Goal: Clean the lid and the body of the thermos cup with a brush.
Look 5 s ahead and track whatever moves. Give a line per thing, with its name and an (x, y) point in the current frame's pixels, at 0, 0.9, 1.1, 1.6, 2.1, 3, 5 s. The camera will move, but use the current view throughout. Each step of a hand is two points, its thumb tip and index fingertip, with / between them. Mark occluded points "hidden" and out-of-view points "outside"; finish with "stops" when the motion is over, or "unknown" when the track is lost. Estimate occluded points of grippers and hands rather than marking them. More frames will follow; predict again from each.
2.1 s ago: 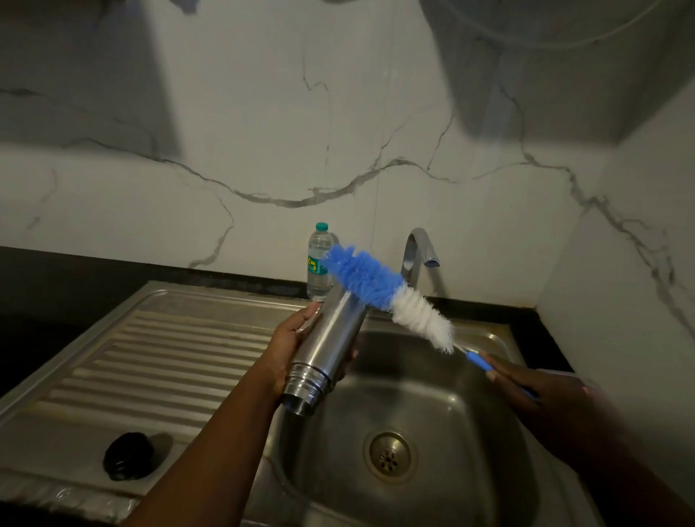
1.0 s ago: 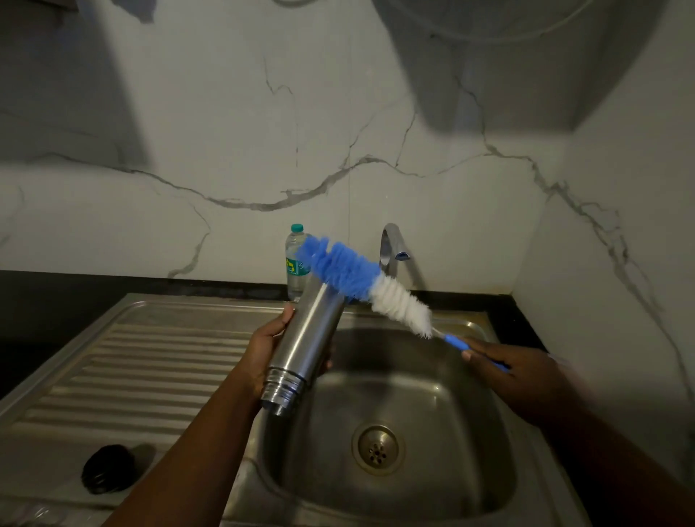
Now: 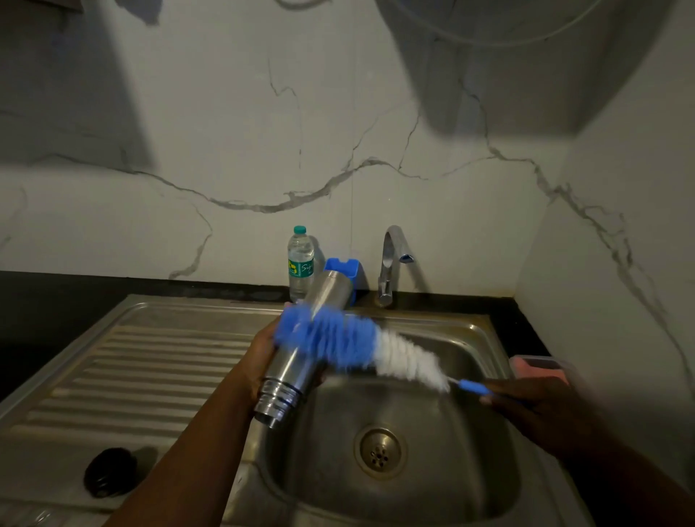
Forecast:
blue and white bottle brush: (393, 354) (382, 369) (394, 329) (386, 319) (377, 334) (374, 367) (401, 343)
left hand: (302, 318)/(316, 339) (295, 317)/(305, 348) (302, 313)/(325, 337) (310, 317)/(334, 331) (291, 321)/(331, 341) (299, 316)/(313, 340) (298, 315)/(323, 332)
right hand: (480, 406)/(473, 395) (482, 415)/(465, 396) (471, 389)/(464, 392) (465, 378)/(457, 381) (458, 380)/(452, 379) (465, 408)/(462, 406) (474, 400)/(475, 396)

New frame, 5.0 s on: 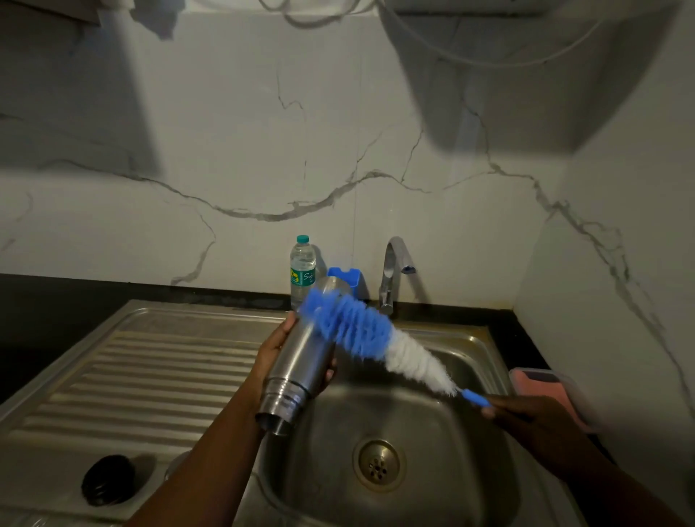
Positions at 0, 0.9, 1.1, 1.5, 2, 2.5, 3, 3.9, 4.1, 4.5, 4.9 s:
stainless steel thermos body: (304, 355) (334, 341) (328, 336) (319, 334) (311, 333) (311, 333) (311, 334) (285, 326) (232, 328) (71, 364) outside
blue and white bottle brush: (403, 353) (405, 314) (411, 317) (396, 329) (394, 328) (395, 326) (383, 329) (351, 309) (305, 298) (140, 323) (55, 343)
left hand: (302, 324)/(325, 341) (344, 382)/(326, 332) (337, 375)/(315, 322) (335, 368)/(306, 318) (328, 367)/(300, 318) (329, 369)/(301, 320) (330, 367)/(299, 318) (301, 363)/(272, 318) (259, 359)/(222, 319) (105, 385)/(57, 345) (22, 419)/outside
right hand: (475, 412)/(476, 408) (486, 362)/(491, 397) (495, 372)/(498, 407) (490, 384)/(497, 419) (485, 382)/(495, 420) (483, 380)/(491, 413) (470, 386)/(474, 429) (424, 358)/(431, 396) (382, 359)/(376, 360) (230, 377)/(221, 389) (155, 387)/(149, 402)

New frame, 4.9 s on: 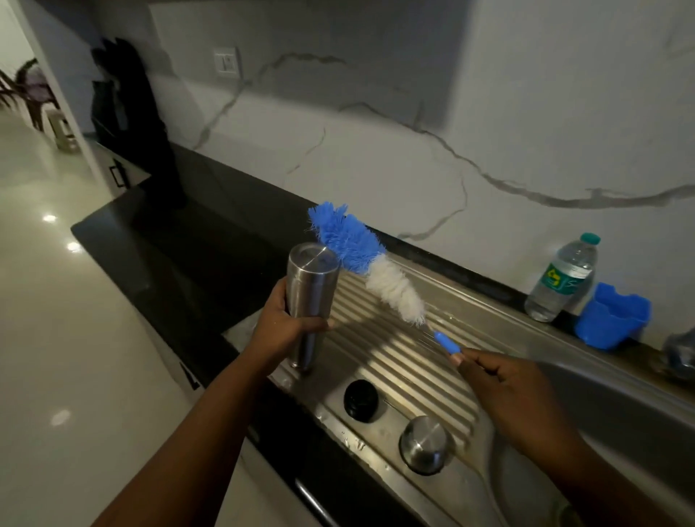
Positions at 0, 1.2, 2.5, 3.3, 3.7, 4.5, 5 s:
stainless steel thermos body: (311, 299) (293, 306) stops
blue and white bottle brush: (387, 279) (458, 264) (651, 276) (646, 268) stops
left hand: (330, 324)/(305, 277) (424, 231)/(378, 156) (600, 329)/(565, 264) (601, 338)/(572, 268) (596, 335)/(567, 263) (604, 384)/(574, 285) (592, 488)/(553, 377)
right hand: (455, 357)/(446, 369) (542, 327)/(539, 326) outside outside/(685, 210) (643, 276)/(645, 255) (636, 376)/(638, 339) outside

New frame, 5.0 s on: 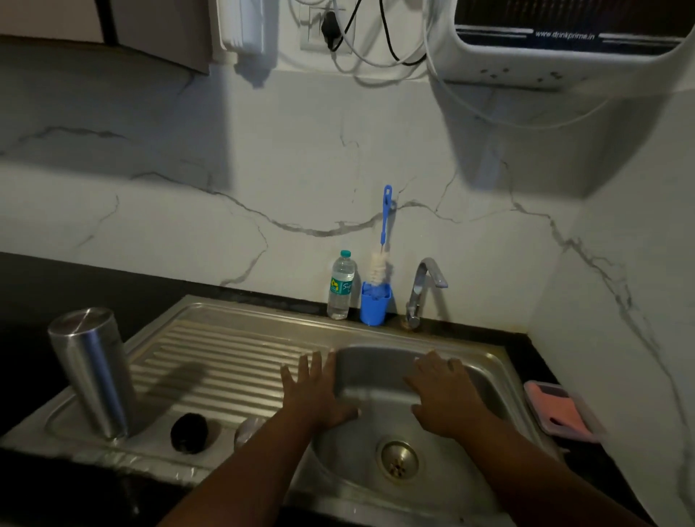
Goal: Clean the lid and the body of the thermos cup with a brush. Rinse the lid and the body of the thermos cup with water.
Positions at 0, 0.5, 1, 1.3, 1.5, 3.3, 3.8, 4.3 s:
steel thermos lid: (249, 434) (266, 414) (282, 396) (333, 353) (362, 347) (412, 359) (414, 361) (418, 363)
left hand: (358, 407)/(329, 347) (292, 434)/(256, 392) (297, 405)/(278, 381) (347, 369)/(333, 339) (377, 362)/(360, 330) (410, 345)/(423, 361) (413, 347)/(426, 363) (413, 350)/(427, 369)
right hand: (410, 402)/(401, 370) (432, 445)/(415, 410) (411, 420)/(401, 390) (417, 398)/(416, 374) (424, 396)/(431, 376) (416, 309)/(411, 312) unknown

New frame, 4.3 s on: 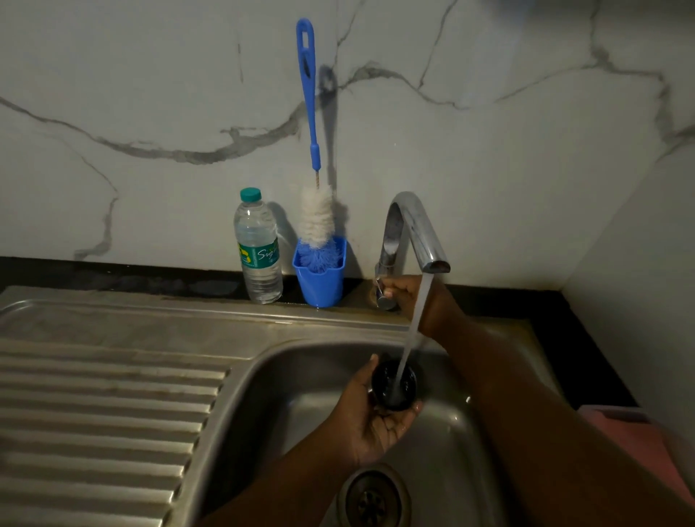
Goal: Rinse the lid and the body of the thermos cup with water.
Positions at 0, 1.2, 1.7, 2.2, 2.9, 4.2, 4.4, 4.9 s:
steel thermos lid: (394, 385) (405, 376) (401, 391) (386, 374) (396, 382) (383, 379) (377, 382) (403, 386)
left hand: (386, 360)/(411, 383) (404, 355)/(435, 375) (403, 374)/(414, 379) (405, 372)/(398, 367) (400, 371)/(415, 379) (377, 354)/(405, 375) (361, 344)/(399, 370) (373, 332)/(404, 360)
right hand: (387, 293)/(385, 291) (391, 393)/(383, 377) (389, 410)/(400, 364) (367, 409)/(386, 342) (373, 408)/(392, 358) (375, 391)/(396, 354) (378, 409)/(392, 358) (402, 390)/(416, 354)

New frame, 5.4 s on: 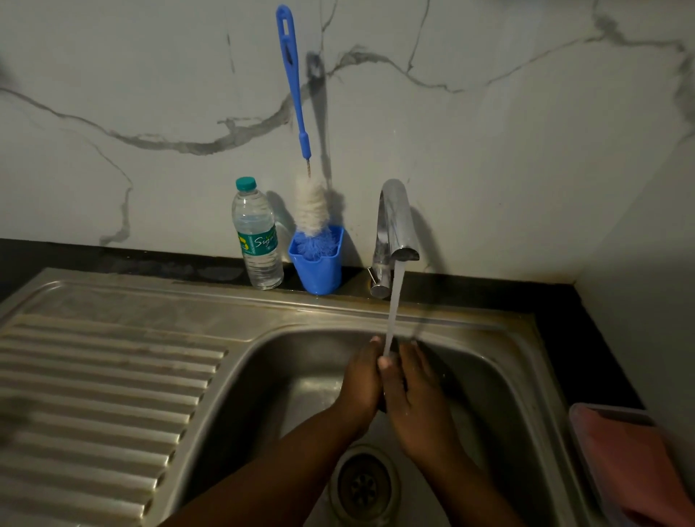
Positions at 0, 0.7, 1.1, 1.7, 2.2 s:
steel thermos lid: (394, 366) (402, 357) (386, 374) (378, 385) (370, 359)
left hand: (373, 339)/(401, 356) (378, 336)/(406, 345) (408, 398)/(379, 351) (390, 410)/(397, 372) (390, 374)/(378, 350)
right hand: (388, 362)/(402, 334) (384, 355)/(405, 338) (405, 363)/(379, 355) (386, 357)/(374, 351) (389, 343)/(373, 353)

